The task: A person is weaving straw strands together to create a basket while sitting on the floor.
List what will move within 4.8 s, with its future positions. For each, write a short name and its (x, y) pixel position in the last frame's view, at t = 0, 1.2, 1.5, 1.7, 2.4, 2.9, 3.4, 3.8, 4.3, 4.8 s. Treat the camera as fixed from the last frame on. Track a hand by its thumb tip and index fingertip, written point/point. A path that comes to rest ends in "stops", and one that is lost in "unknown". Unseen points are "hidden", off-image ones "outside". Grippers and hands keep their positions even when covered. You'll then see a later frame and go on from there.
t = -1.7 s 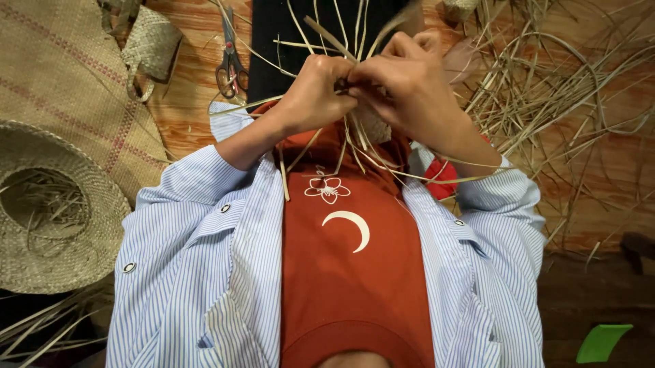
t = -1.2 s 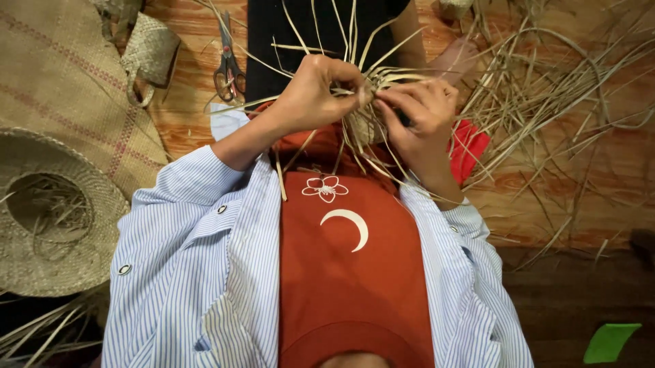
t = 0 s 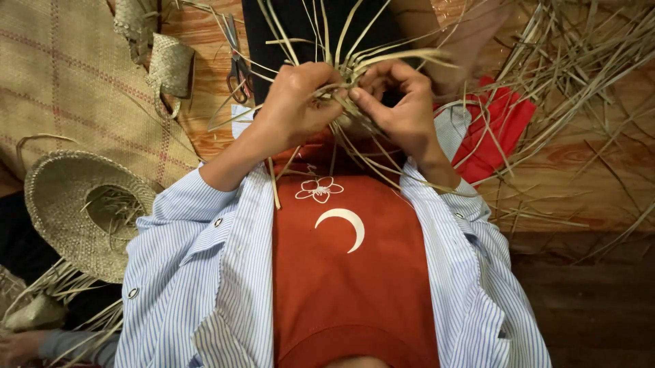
small unfinished straw basket with loose strands: (353, 104) (346, 98) (349, 105) (353, 101) (349, 99) (354, 97) (358, 118) (350, 87) (357, 97) (360, 97)
left hand: (338, 100)/(340, 88) (217, 22)/(220, 29) (349, 92)/(348, 74) (345, 89)/(347, 82) (339, 84)/(347, 84) (344, 88)/(348, 88) (350, 96)/(347, 93) (341, 77)/(344, 72) (349, 79)/(355, 74) (353, 80)/(359, 75)
right hand: (354, 96)/(364, 81) (359, 95)/(360, 93) (361, 97)/(367, 93) (360, 95)/(366, 90) (353, 108)/(359, 91) (361, 88)/(365, 83) (366, 98)/(379, 78) (393, 39)/(404, 17) (406, 88)/(407, 65) (390, 83)/(394, 69)

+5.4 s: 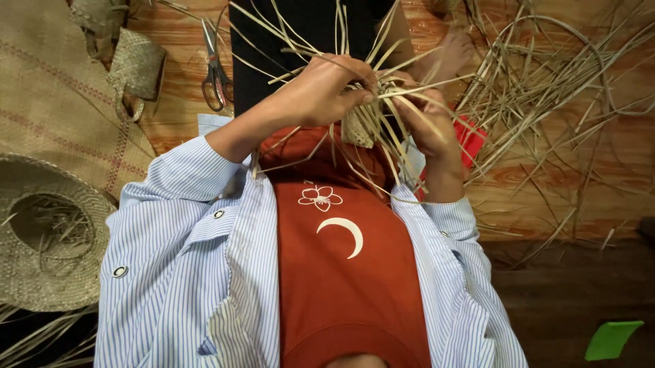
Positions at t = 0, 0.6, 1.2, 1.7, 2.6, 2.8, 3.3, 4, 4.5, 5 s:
left hand: (365, 97)/(371, 94) (370, 99)/(376, 95) (366, 95)/(370, 92) (360, 90)/(363, 88) (361, 94)/(367, 89) (363, 92)/(370, 89) (359, 89)/(364, 89) (356, 85)/(357, 84) stops
right hand: (397, 103)/(393, 94) (384, 103)/(388, 92) (382, 108)/(388, 84) (392, 110)/(422, 72) (368, 103)/(379, 91) (367, 123)/(376, 111) (453, 166)/(439, 153) (369, 87)/(382, 74) (394, 92)/(406, 92) (352, 145)/(359, 143)

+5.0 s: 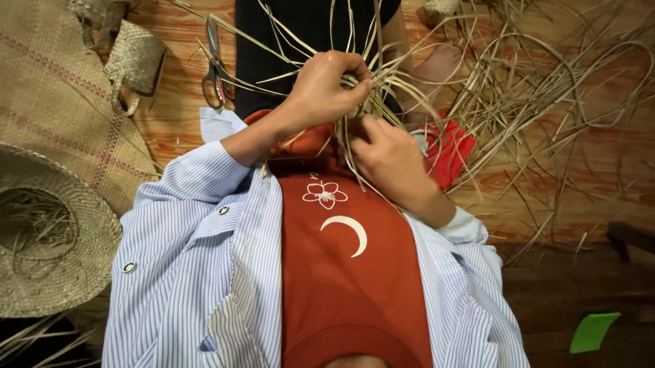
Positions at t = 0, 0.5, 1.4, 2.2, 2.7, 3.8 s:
left hand: (363, 87)/(365, 85) (372, 90)/(373, 83) (367, 93)/(367, 91) (371, 93)/(372, 91) (370, 96)/(374, 92) (363, 96)/(368, 99)
right hand: (356, 144)/(362, 142) (384, 104)/(381, 90) (380, 87)/(380, 80) (378, 102)/(385, 97) (382, 102)/(386, 106) (373, 111)/(382, 107)

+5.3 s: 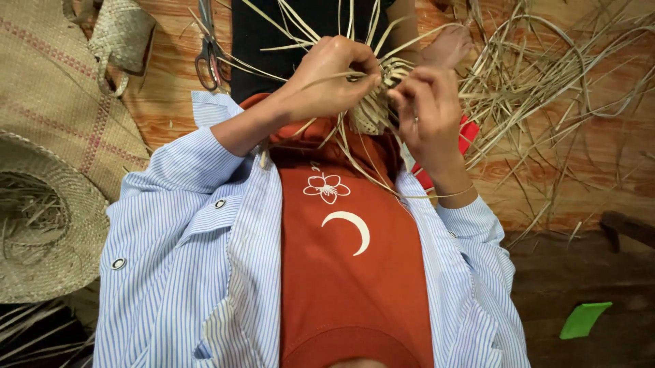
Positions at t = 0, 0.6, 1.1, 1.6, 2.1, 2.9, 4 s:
right hand: (390, 88)/(400, 87) (383, 91)/(388, 85) (391, 81)/(395, 77) (391, 102)/(399, 105) (409, 112)/(410, 105) (393, 95)/(393, 80) (405, 70)/(406, 57)

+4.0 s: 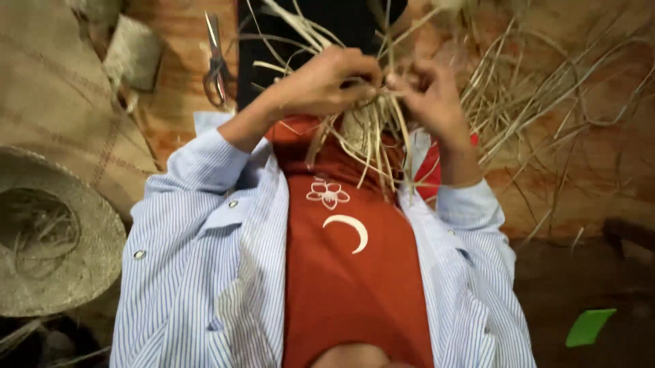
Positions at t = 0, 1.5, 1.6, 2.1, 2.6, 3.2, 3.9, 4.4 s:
right hand: (389, 91)/(390, 80) (384, 113)/(382, 104) (378, 111)/(379, 101) (377, 104)/(380, 98) (378, 99)/(380, 91) (383, 89)/(386, 85) (378, 78)/(385, 78) (407, 35)/(405, 40)

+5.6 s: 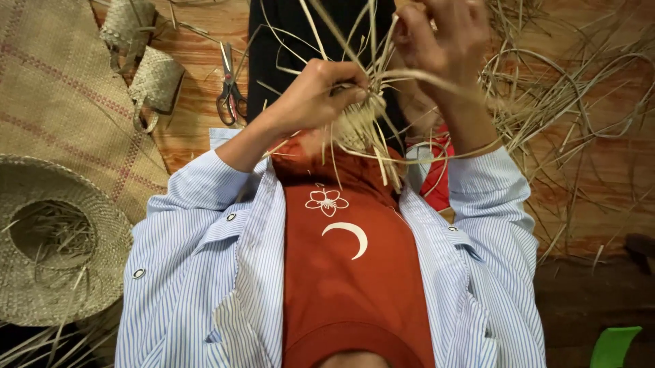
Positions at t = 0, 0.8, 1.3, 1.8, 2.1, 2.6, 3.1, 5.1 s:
left hand: (363, 96)/(368, 92) (364, 90)/(376, 88) (366, 117)/(367, 111) (360, 93)/(363, 90) (374, 101)/(370, 102) (368, 98)/(370, 97) (371, 103)/(371, 102) (371, 108)/(371, 106)
right hand: (396, 5)/(406, 9) (409, 44)/outside (421, 21)/(450, 90) unknown

